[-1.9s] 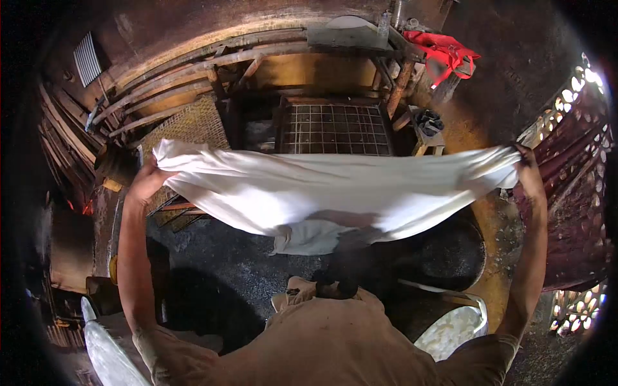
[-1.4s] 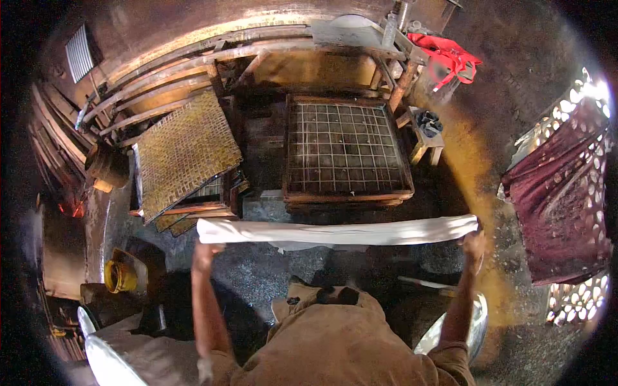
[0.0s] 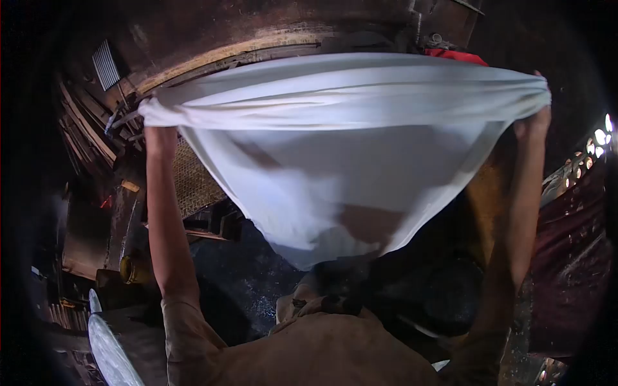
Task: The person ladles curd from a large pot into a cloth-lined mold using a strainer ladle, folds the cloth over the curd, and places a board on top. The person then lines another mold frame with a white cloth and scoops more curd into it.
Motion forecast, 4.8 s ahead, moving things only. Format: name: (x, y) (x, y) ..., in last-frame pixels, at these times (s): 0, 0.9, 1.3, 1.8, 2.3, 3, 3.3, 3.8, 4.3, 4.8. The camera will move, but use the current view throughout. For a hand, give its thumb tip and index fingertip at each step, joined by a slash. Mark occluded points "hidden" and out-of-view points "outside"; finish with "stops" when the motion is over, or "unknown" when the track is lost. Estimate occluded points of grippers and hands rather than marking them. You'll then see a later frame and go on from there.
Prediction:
white cloth: (338, 150) (338, 164) (339, 183) (338, 179) (340, 188) (340, 191) (336, 184) (332, 181) (337, 178) (341, 180)
left hand: (157, 103)/(166, 95) (275, 107)/(276, 112) (281, 141)/(280, 144) (269, 228)/(271, 229) (258, 239)/(257, 241) (240, 237)/(235, 239) (266, 203)/(265, 201) (275, 157)/(274, 162) (280, 155)/(282, 169) (283, 155)/(283, 167)
right hand: (539, 87)/(532, 74) (420, 103)/(423, 102) (407, 146)/(412, 144) (392, 245)/(403, 232) (414, 254)/(415, 255) (437, 264)/(440, 265) (426, 251)/(429, 249) (406, 211)/(407, 212) (405, 184)/(407, 186) (403, 184)/(399, 188)

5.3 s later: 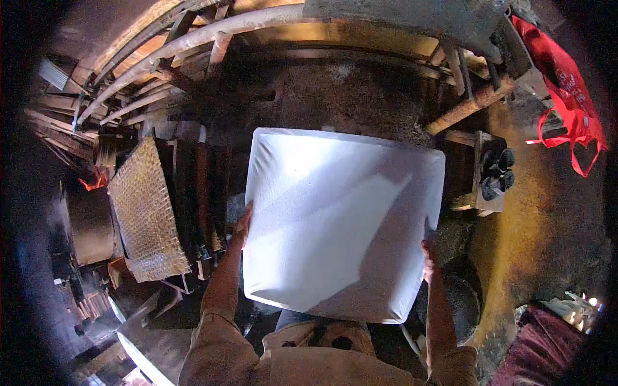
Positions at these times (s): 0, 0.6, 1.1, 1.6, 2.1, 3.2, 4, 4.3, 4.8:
metal strainer ladle with wooden handle: hidden hidden outside outside outside (293, 347) outside outside (281, 378)
left hand: (248, 206)/(254, 205) (251, 212)/(261, 211) (246, 266)/(255, 262) (258, 294)/(258, 288) outside outside outside (233, 316)/(238, 314) (184, 318)/(197, 313)
right hand: (428, 245)/(424, 241) (405, 311)/(408, 306) (308, 374)/(310, 374) outside outside (272, 353)/(274, 351) outside outside outside

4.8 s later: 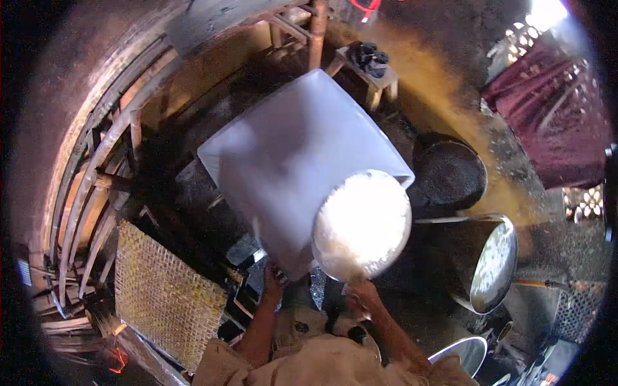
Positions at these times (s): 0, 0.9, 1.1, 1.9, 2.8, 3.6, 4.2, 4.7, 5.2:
metal strainer ladle with wooden handle: (362, 226) (388, 164) (499, 230) (387, 375) (431, 357) (435, 317) (306, 177) (349, 173) (487, 308)
left hand: (268, 264)/(275, 261) (284, 277)/(286, 277) (326, 294)/(327, 291) (452, 338)/(441, 327) (458, 345)/(446, 343) (276, 285)/(278, 284) (253, 240)/(263, 243) (257, 242)/(265, 243) (337, 310)/(333, 308)
right hand: (349, 284)/(350, 284) (361, 218)/(370, 212) (462, 283)/(471, 279) (381, 363)/(379, 363) (412, 369)/(411, 369) (413, 372)/(414, 370) (297, 234)/(298, 240) (331, 215)/(331, 215) (456, 350)/(459, 346)

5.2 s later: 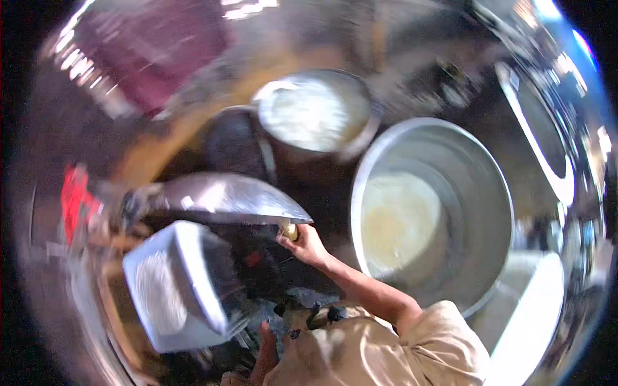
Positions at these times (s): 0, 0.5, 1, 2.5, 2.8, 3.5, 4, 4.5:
metal strainer ladle with wooden handle: (230, 200) (439, 225) (417, 242) (384, 255) (399, 264) (265, 296) (307, 92) (516, 162)
left hand: (262, 317)/(267, 316) (352, 216)/(349, 219) (350, 215)/(338, 218) (277, 372)/(280, 366) outside/(369, 381) (370, 348)/(370, 333) (383, 340)/(382, 332) (510, 150)/(505, 156)
right hand: (284, 240)/(288, 230) (449, 251)/(450, 252) (435, 253)/(436, 253) (458, 288)/(458, 280) (466, 279)/(458, 278) (345, 325)/(343, 320) (417, 161)/(411, 155) (529, 191)/(526, 191)

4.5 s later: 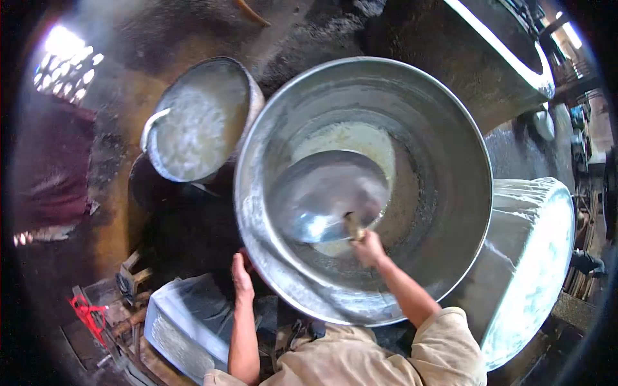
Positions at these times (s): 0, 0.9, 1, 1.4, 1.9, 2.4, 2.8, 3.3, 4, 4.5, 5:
metal strainer ladle with wooden handle: (328, 196) (348, 228) (348, 231) (353, 246) (316, 260) (195, 350) (198, 351) (186, 359) (129, 312) (420, 158) (362, 156)
left hand: (237, 256)/(248, 250) (223, 259)/(213, 262) (223, 262)/(222, 264) (237, 244)/(246, 247) (252, 311)/(257, 306) outside outside/(250, 380) outside/(246, 381) (233, 338)/(224, 335) (268, 228)/(274, 235) (248, 263)/(245, 267)
right hand: (352, 241)/(355, 235) (379, 234)/(380, 233) (379, 237)/(377, 234) (399, 258)/(397, 256) (383, 297)/(384, 291) (236, 383)/(232, 377) (237, 365)/(234, 362) (217, 371)/(217, 369) (203, 335)/(207, 315) (430, 200)/(436, 196) (378, 185)/(380, 183)

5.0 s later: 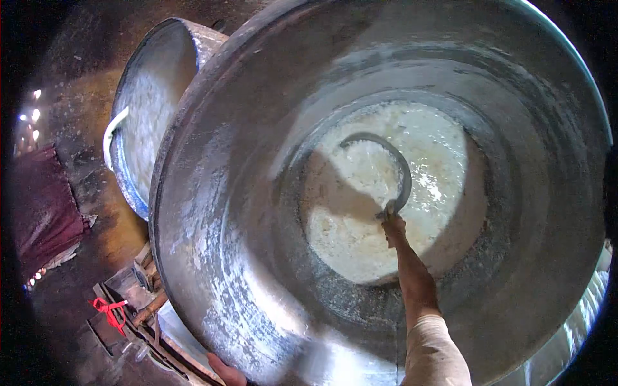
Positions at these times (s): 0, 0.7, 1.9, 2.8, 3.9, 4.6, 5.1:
metal strainer ladle with wooden handle: (372, 175) (340, 277) (192, 364) (168, 356) (433, 281) (449, 197) (362, 371)
left hand: (203, 355)/(208, 341) (206, 356)/(221, 347) (238, 385)/(241, 378) outside/(242, 380) (204, 368)/(219, 346) (201, 368)/(210, 348) outside/(225, 385)
right hand: (385, 221)/(388, 217) (378, 332)/(381, 324) (216, 385)/(219, 383) (184, 365)/(186, 363) (380, 280)/(379, 283) (427, 248)/(427, 249) outside

